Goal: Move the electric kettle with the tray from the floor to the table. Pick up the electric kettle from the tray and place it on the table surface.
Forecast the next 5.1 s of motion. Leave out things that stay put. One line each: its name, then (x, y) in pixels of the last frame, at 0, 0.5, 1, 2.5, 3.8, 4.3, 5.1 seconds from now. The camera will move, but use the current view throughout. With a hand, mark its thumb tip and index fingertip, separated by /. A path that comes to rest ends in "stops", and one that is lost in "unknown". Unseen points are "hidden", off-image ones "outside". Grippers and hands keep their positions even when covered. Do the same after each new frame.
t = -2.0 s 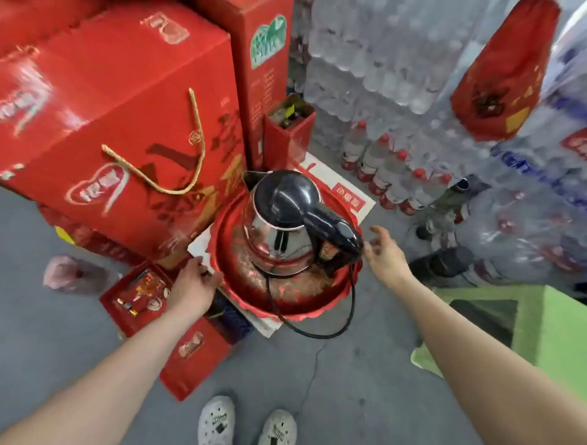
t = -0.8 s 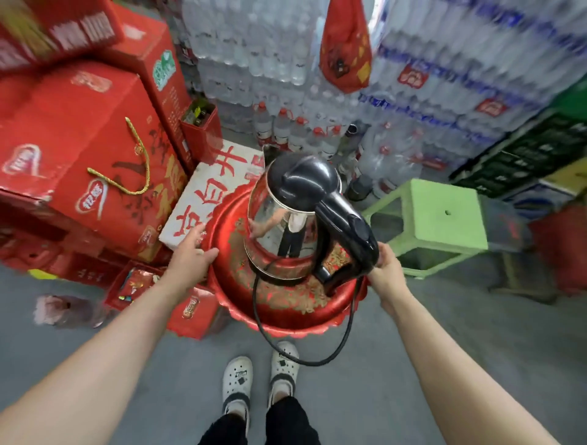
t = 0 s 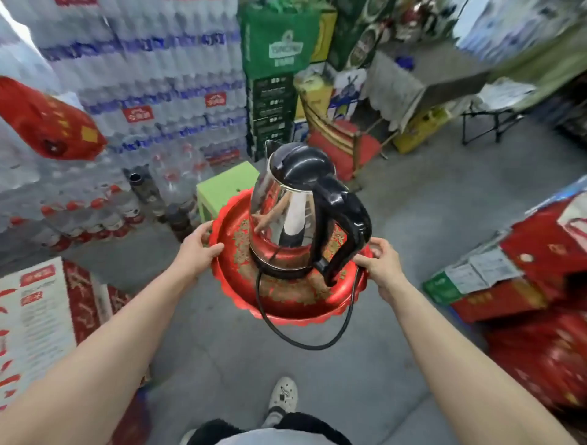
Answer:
steel electric kettle with black handle: (293, 209) (400, 141) (462, 95) (475, 36) (446, 54) (452, 38) (458, 30)
round red tray: (288, 257) (390, 177) (449, 121) (475, 49) (442, 59) stops
black kettle base with cord: (284, 264) (386, 185) (443, 128) (472, 55) (439, 63) (444, 51) (444, 51)
left hand: (221, 249)/(218, 225) (339, 160)/(337, 145) (410, 102)/(407, 91) (449, 44)/(445, 39) (422, 54)/(419, 50) (419, 55)/(418, 54) (454, 25)/(458, 15)
right hand: (354, 260)/(363, 243) (443, 193)/(451, 182) (490, 139)/(500, 133) (499, 54)/(501, 52) (462, 68)/(465, 69) (464, 52)/(467, 45) (473, 33)/(476, 29)

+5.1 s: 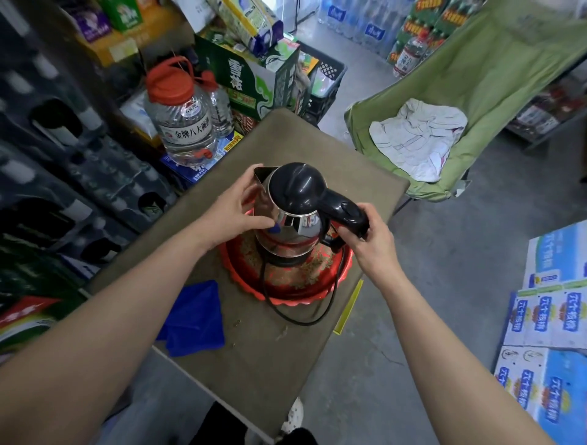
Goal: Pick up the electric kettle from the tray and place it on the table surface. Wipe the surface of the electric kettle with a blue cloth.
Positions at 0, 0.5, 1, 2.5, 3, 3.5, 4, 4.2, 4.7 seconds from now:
steel electric kettle with black handle: (292, 211) (292, 345) (265, 389) (264, 360) (264, 360) (264, 360) (264, 360) (264, 360) (270, 358)
blue cloth: (193, 317) (193, 317) (193, 317) (202, 318) (264, 252) (340, 334) (389, 417) (368, 375) (353, 366)
left hand: (272, 227)/(270, 172) (275, 382)/(257, 322) outside/(216, 368) (199, 305)/(197, 293) (257, 239)/(259, 222) (307, 301)/(334, 287) (273, 433)/(288, 325) (264, 425)/(282, 325) (272, 418)/(280, 337)
right hand: (340, 230)/(346, 214) (361, 346)/(365, 322) (322, 383)/(325, 363) (355, 412)/(362, 383) (296, 262)/(298, 261) (392, 311)/(383, 306) (408, 429)/(421, 429) (376, 377)/(389, 373) (354, 377)/(369, 382)

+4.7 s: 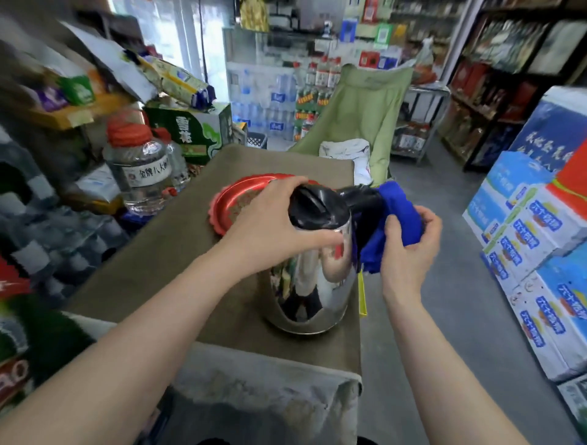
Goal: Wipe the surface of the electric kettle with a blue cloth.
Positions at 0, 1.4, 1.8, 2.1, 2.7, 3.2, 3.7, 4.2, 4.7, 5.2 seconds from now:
steel electric kettle with black handle: (312, 261) (294, 253) (294, 231) (297, 200) (283, 217) (273, 223) (288, 202) (287, 187) (285, 167) (286, 194)
blue cloth: (390, 225) (262, 246) (263, 183) (267, 184) (228, 184) (237, 167) (254, 184) (261, 176) (239, 208) (238, 219)
left hand: (344, 238)/(315, 176) (268, 249)/(246, 211) (307, 200)/(261, 120) (319, 205)/(265, 109) (312, 203)/(265, 94) (195, 97)/(170, 81) (268, 145)/(210, 63) (349, 185)/(304, 75) (343, 226)/(281, 124) (298, 178)/(212, 106)
right hand: (395, 219)/(410, 210) (328, 222)/(337, 221) (322, 156)/(340, 168) (347, 82)/(361, 109) (344, 91)/(345, 131) (321, 118)/(336, 143) (387, 88)/(395, 150) (442, 75)/(424, 118) (442, 61)/(420, 105) (424, 84)/(425, 139)

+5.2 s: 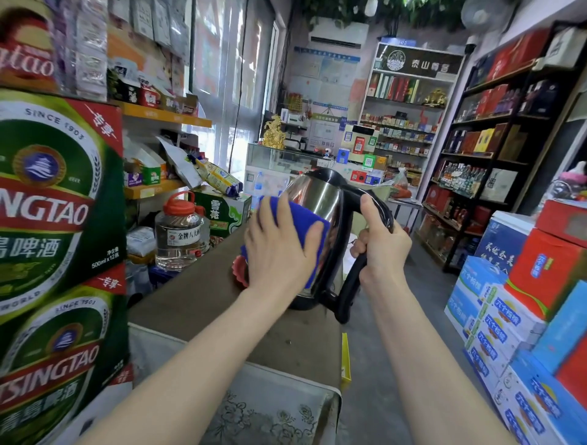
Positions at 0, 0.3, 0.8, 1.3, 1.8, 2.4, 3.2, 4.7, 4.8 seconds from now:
steel electric kettle with black handle: (305, 239) (306, 246) (313, 239) (326, 237) (308, 248) (311, 241) (313, 263) (318, 304) (314, 314)
blue cloth: (289, 239) (306, 220) (291, 247) (299, 242) (306, 217) (291, 249) (304, 238) (301, 287) (312, 275)
left hand: (315, 223)/(282, 197) (323, 197)/(302, 168) (330, 247)/(294, 208) (301, 206)/(282, 196) (337, 200)/(315, 172) (320, 229)/(289, 200) (336, 239)/(323, 199) (309, 260)/(311, 248) (320, 248)/(323, 236)
right hand: (361, 198)/(363, 216) (356, 200)/(363, 216) (380, 200)/(378, 213) (394, 194)/(393, 209) (358, 199)/(362, 218) (369, 199)/(373, 220) (353, 212)/(360, 232) (329, 257)/(342, 246) (323, 253)/(329, 262)

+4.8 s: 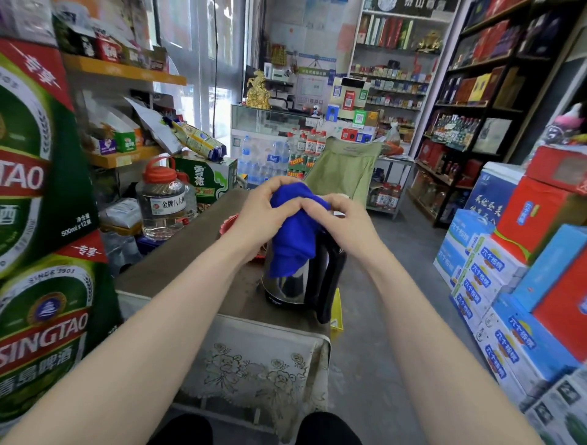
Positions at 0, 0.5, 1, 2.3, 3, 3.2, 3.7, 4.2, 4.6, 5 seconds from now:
steel electric kettle with black handle: (298, 266) (298, 254) (297, 253) (233, 232) (216, 225) (224, 235) (216, 230) (219, 240) (226, 242) (225, 236)
blue cloth: (293, 228) (396, 224) (367, 235) (261, 182) (243, 207) (250, 204) (241, 199) (247, 213) (269, 215) (247, 204)
left hand: (301, 200)/(303, 186) (352, 261)/(336, 270) (281, 216)/(273, 228) (192, 173)/(202, 195) (171, 172)/(183, 191) (181, 182)/(191, 200) (170, 176)/(184, 195) (170, 190)/(182, 212) (167, 193)/(179, 214) (176, 183)/(190, 204)
right hand: (305, 205)/(312, 214) (418, 183)/(415, 204) (371, 211)/(373, 207) (252, 175)/(256, 153) (222, 227)/(220, 205) (239, 200)/(241, 180) (220, 209)/(221, 191) (234, 217)/(238, 197) (267, 190)/(271, 177) (231, 205)/(232, 187)

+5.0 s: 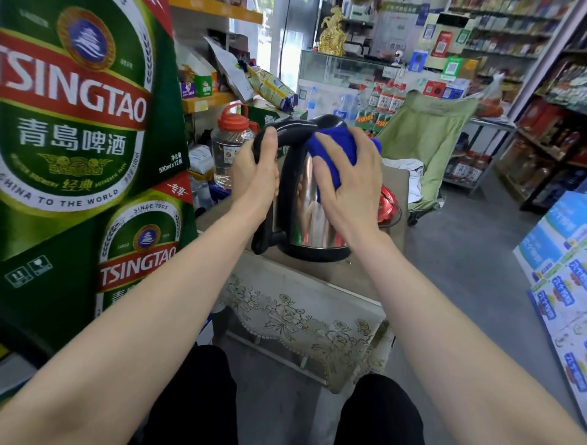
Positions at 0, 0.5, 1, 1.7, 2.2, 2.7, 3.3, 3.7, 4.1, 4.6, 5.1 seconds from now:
steel electric kettle with black handle: (315, 190) (314, 176) (317, 181) (338, 190) (342, 191) (330, 181) (331, 172) (322, 163) (342, 173) (334, 176) (332, 169)
blue cloth: (339, 156) (337, 173) (361, 206) (385, 196) (385, 167) (333, 192) (349, 171) (367, 171) (384, 163) (351, 175) (351, 171)
left hand: (270, 125)/(279, 151) (263, 115)/(273, 141) (251, 128)/(262, 155) (261, 130)/(276, 157) (265, 126)/(278, 157) (268, 124)/(277, 155) (243, 122)/(263, 154) (233, 118)/(258, 149) (263, 107)/(280, 135) (293, 104)/(299, 135) (288, 91)/(299, 123)
right hand: (322, 156)/(324, 135) (317, 178)/(317, 160) (366, 180)/(361, 173) (390, 158)/(375, 159) (392, 136)/(387, 122) (304, 220)/(301, 196) (319, 180)/(323, 155) (368, 159)/(374, 136) (393, 126)/(381, 122) (334, 196)/(325, 173) (331, 192)/(323, 174)

